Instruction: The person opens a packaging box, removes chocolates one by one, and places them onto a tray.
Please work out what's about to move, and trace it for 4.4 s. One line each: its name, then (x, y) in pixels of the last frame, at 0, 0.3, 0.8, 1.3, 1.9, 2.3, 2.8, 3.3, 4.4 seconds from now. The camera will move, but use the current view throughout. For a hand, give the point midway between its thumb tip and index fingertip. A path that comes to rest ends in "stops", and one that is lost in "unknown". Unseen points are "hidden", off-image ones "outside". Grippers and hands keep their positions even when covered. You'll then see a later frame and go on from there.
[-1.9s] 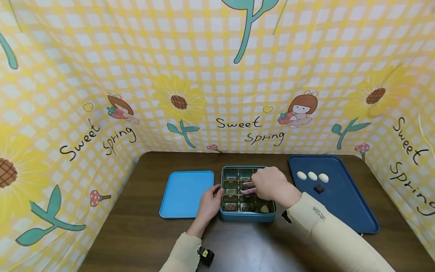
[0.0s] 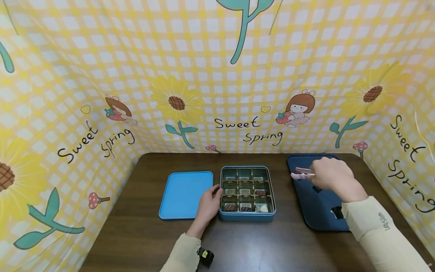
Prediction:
pink tongs: (303, 173) (307, 179) (310, 185) (311, 182) (301, 172) (277, 180) (271, 189) (265, 190) (260, 191)
dark oval chocolate: (296, 173) (302, 179) (305, 185) stops
right hand: (301, 179) (308, 183) (309, 187) (310, 186) (297, 176) (274, 183) (269, 191) (268, 190) (264, 188)

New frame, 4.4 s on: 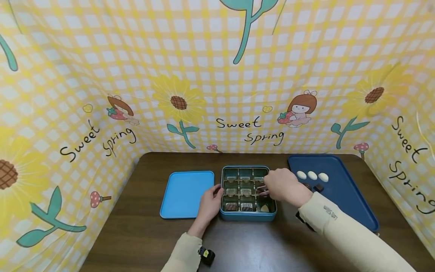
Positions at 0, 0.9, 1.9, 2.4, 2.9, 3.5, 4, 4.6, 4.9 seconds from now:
pink tongs: (262, 191) (272, 179) (303, 173) (331, 175) (337, 184) (336, 186) (339, 174) (296, 169) (271, 179)
brown rectangular chocolate: (260, 192) (266, 179) (295, 172) (323, 175) (329, 183) stops
right hand: (265, 188) (273, 181) (301, 178) (328, 178) (339, 189) (338, 190) (336, 181) (292, 172) (269, 180)

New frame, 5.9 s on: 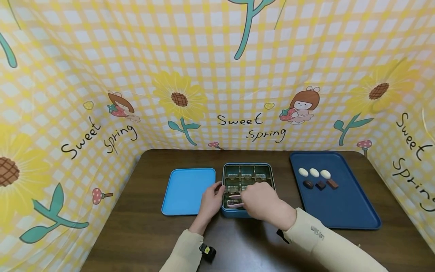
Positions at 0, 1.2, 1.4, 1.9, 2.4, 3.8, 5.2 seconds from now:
pink tongs: (235, 201) hidden hidden hidden (232, 202) (256, 188) (315, 188)
brown rectangular chocolate: (232, 203) hidden hidden hidden (232, 202) (249, 187) (308, 186)
right hand: (240, 203) (229, 199) (228, 199) (228, 199) (232, 202) (257, 190) (314, 195)

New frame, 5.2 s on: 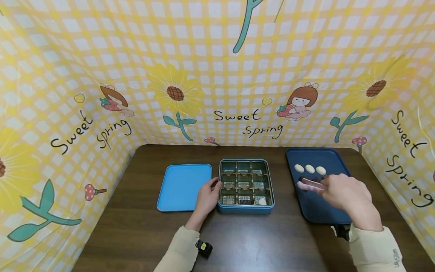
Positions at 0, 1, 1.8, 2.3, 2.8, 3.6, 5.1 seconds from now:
pink tongs: (311, 185) (315, 190) (318, 158) (267, 177) (252, 196) (245, 200) (246, 197)
brown rectangular chocolate: (304, 183) (309, 188) stops
right hand: (310, 192) (315, 195) (314, 164) (266, 180) (252, 200) (246, 197) (251, 195)

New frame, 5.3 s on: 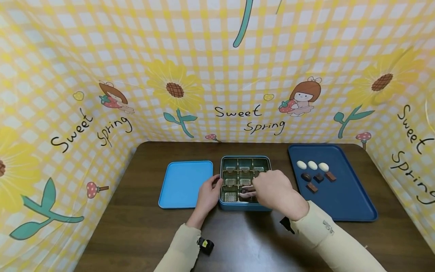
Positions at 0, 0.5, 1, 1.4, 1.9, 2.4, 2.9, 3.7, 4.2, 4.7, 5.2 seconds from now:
pink tongs: (247, 192) (249, 190) (259, 185) (271, 179) (292, 175) (327, 172) (347, 187) (345, 190) (345, 179) (292, 179) (273, 190)
dark rectangular chocolate: (245, 192) (246, 190) (254, 184) (265, 179) (285, 173) (318, 170) (338, 184) (337, 188) stops
right hand: (253, 192) (255, 192) (262, 189) (272, 182) (292, 181) (324, 176) (346, 192) (344, 195) (343, 186) (289, 180) (271, 190)

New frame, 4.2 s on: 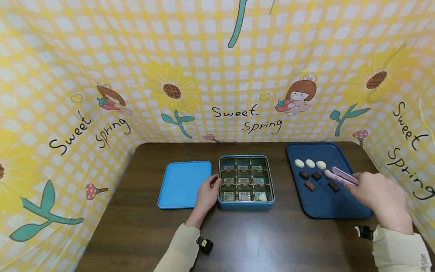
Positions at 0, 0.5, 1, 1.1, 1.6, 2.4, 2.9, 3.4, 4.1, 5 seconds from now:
pink tongs: (342, 177) (289, 177) (270, 188) (270, 190) (268, 193) (263, 194) stops
right hand: (340, 183) (287, 178) (269, 189) (268, 190) (269, 195) (268, 194) (266, 196) (267, 197) (268, 196) (267, 194)

